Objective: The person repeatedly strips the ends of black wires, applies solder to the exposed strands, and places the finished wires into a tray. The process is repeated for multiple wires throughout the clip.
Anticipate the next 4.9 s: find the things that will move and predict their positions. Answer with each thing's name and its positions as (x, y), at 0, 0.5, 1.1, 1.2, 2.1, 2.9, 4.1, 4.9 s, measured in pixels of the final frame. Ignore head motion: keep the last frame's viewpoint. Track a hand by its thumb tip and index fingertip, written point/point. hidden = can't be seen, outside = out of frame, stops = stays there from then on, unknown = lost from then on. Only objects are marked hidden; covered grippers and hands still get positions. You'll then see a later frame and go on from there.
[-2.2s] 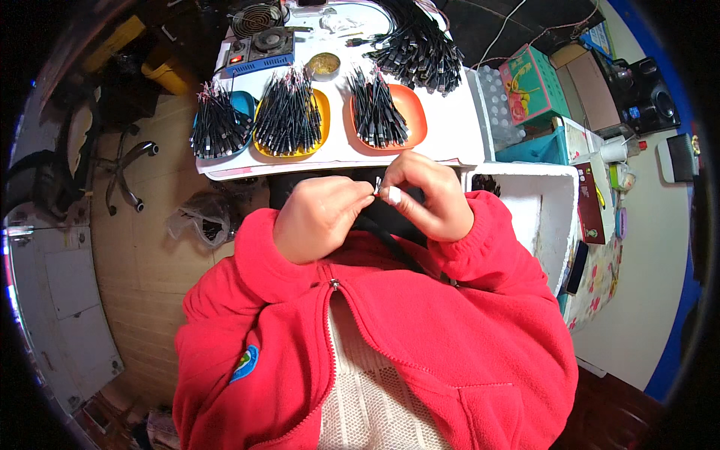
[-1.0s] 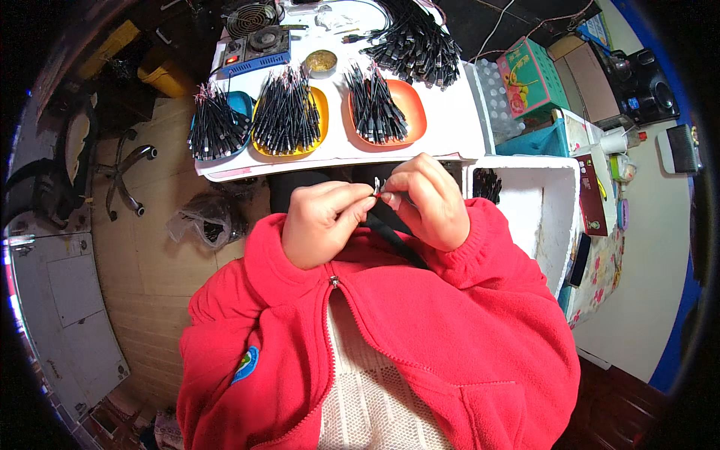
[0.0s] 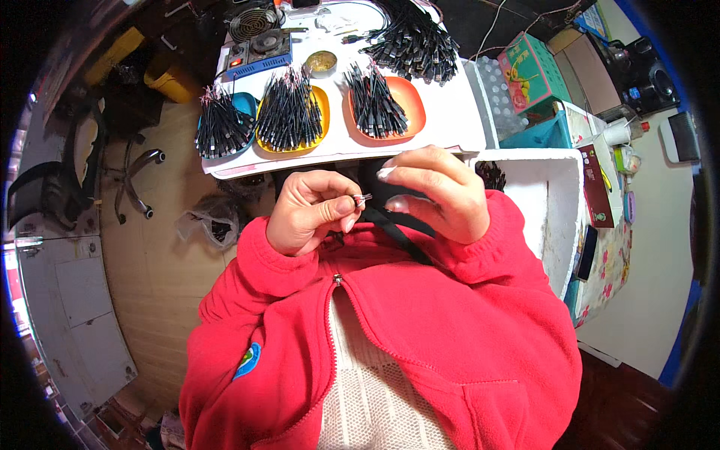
black multi-lead cable bundle: (360, 201) (377, 204) (377, 204) (374, 200) (374, 203) (376, 211) (289, 175) (281, 156)
left hand: (348, 205)/(357, 199) (362, 207)/(367, 197) (364, 205)/(368, 197) (361, 204)/(366, 195) (362, 211)/(366, 201) (358, 219)/(364, 198) (313, 71)/(315, 72) (283, 52)/(283, 46)
right hand: (397, 203)/(392, 176) (384, 192)/(381, 201) (389, 204)/(385, 203) (391, 201)/(383, 204) (388, 197)/(385, 185) (396, 205)/(391, 193) (359, 208)/(353, 208) (358, 206)/(353, 206)

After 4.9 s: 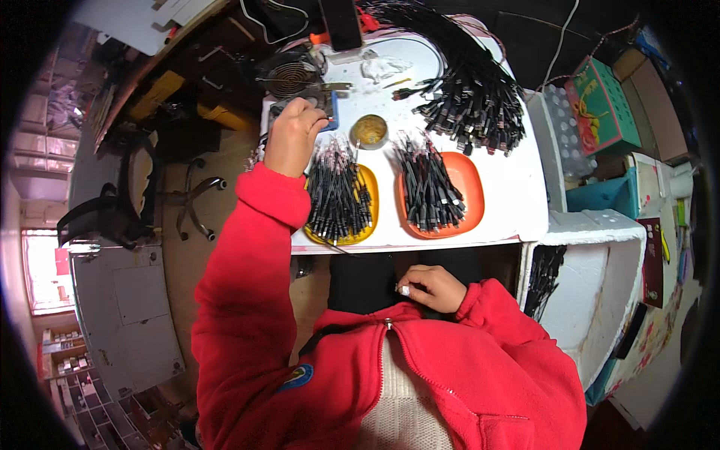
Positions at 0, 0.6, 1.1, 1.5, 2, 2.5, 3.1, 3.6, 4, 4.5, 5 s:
black multi-lead cable bundle: (328, 244) (334, 250) (331, 249) (331, 249) (310, 237) (337, 307) (359, 302) (622, 363) (526, 305) hidden hidden
left hand: (324, 122)/(323, 116) (298, 107)/(297, 103) (300, 103)/(298, 105) (300, 103)/(299, 104) (279, 178)/(294, 174) (291, 263)/(315, 265) (330, 252)/(350, 245) (381, 257)/(390, 239) (377, 263)/(384, 253) (385, 266)/(393, 260) (274, 209)/(274, 208)
right hand: (407, 291)/(402, 288) (406, 291)/(402, 289) (406, 291)/(401, 290) (406, 291)/(402, 289) (401, 283)/(397, 281) (344, 318)/(351, 293) (362, 294)/(352, 296) (633, 358)/(618, 356) (546, 270)/(544, 276) (554, 283)/(556, 284) (568, 259)/(569, 256)

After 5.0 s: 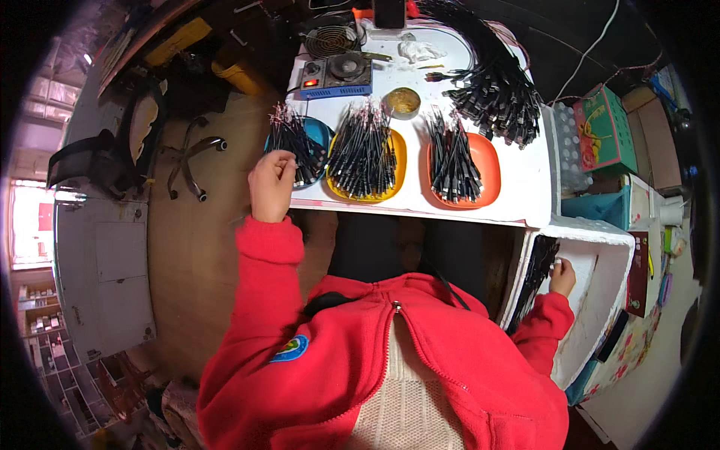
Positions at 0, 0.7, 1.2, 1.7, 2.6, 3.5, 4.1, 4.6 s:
short black cable: hidden (300, 114) (310, 173) (372, 178) (415, 229) (421, 226) (418, 226) (422, 233)
short black cable: hidden hidden (386, 147) (386, 206) hidden hidden hidden hidden
left hand: (294, 160)/(295, 159) (302, 109)/(299, 108) (306, 150)/(316, 149) (368, 179)/(377, 177) (410, 235)/(413, 229) (411, 233)/(419, 232) (411, 233)/(416, 227) (412, 234)/(420, 231)
right hand: (558, 261)/(559, 258) (431, 183)/(431, 181) (387, 143)/(398, 143) (398, 190)/(399, 187) (445, 212)/(440, 205) (438, 233)/(438, 221) (437, 229)/(435, 220) (438, 235)/(437, 229)

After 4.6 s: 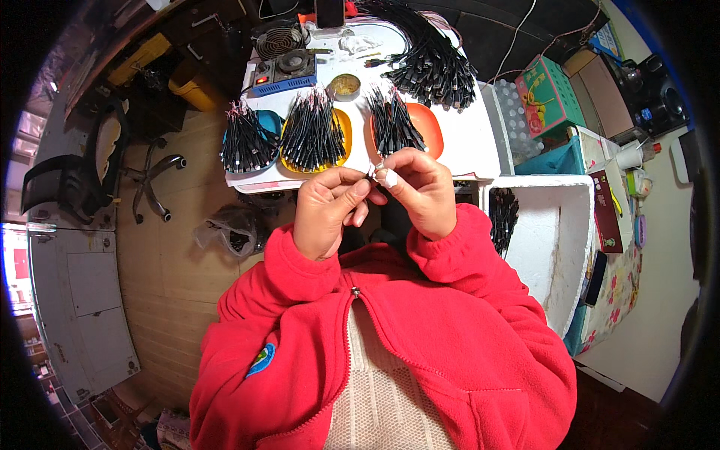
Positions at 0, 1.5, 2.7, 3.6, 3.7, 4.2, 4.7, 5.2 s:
short black cable: (370, 178) (356, 161) (393, 171) (393, 173) (392, 173) (393, 179) (375, 169) (354, 157)
short black cable: hidden (410, 119) (402, 181) hidden hidden hidden hidden hidden
left hand: (362, 181)/(369, 178) (352, 164)/(359, 159) (388, 175)/(395, 170) (385, 177)/(393, 173) (386, 178)/(395, 174) (387, 182)/(397, 184) (371, 174)/(381, 176) (352, 162)/(360, 164)
right hand: (385, 175)/(383, 171) (407, 106)/(412, 110) (408, 170)/(408, 171) (408, 171)/(403, 165) (407, 171)/(402, 164) (408, 171)/(401, 166) (400, 82)/(401, 86) (408, 45)/(414, 44)

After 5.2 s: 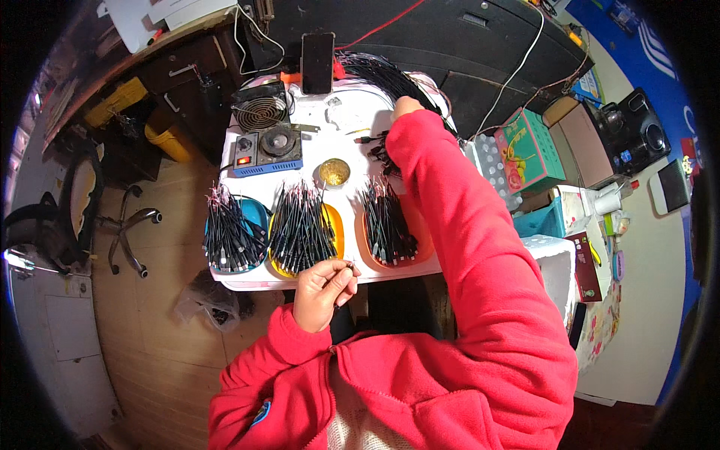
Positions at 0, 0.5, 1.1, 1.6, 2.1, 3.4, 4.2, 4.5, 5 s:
short black cable: (350, 265) (343, 296) (342, 339) (337, 316) (365, 321) (382, 338) (382, 323) (368, 300) (381, 328)
long black USB cable: (394, 112) (422, 195) (405, 349) (361, 319) (373, 319) hidden hidden (373, 370) (390, 382)
left hand: (348, 272)/(356, 272) (328, 267)/(342, 259) (329, 317)/(344, 315) (336, 318)/(346, 311) (356, 323)/(367, 313) (373, 342)/(383, 339) (375, 328)/(386, 320) (363, 306)/(372, 306) (373, 334)/(379, 335)
right hand: (395, 113)/(401, 111) (414, 209)/(421, 204) (389, 335)/(384, 326) (369, 312)/(369, 303) (385, 318)/(380, 313) (393, 338)/(394, 327) (387, 315)/(380, 300) (384, 280)/(381, 284) (398, 305)/(398, 313)

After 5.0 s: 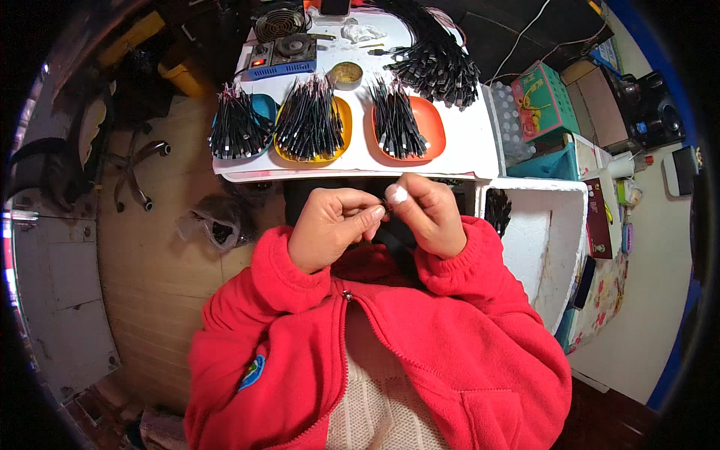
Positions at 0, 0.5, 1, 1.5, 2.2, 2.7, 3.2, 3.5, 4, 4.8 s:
short black cable: (384, 208) (389, 250) (395, 235) (387, 237) (385, 233) (384, 252) (370, 256) (376, 256) (383, 250) (389, 264)
long black USB cable: (391, 271) (412, 286) hidden hidden hidden hidden hidden hidden hidden hidden
left hand: (374, 211)/(381, 216) (380, 250)/(386, 256) (376, 250)/(386, 236) (378, 243)/(382, 241) (376, 238)/(379, 230) (374, 254)/(381, 250) (356, 255)/(369, 250) (367, 255)/(376, 253) (370, 249)/(376, 245) (377, 259)/(391, 260)
right hand: (404, 183)/(404, 195) (412, 254)/(405, 234) (406, 238)/(400, 234) (401, 242)/(403, 232) (397, 238)/(401, 225) (399, 255)/(398, 241) (406, 242)/(406, 221) (397, 256)/(394, 244) (400, 248)/(399, 235) (401, 262)/(405, 258)

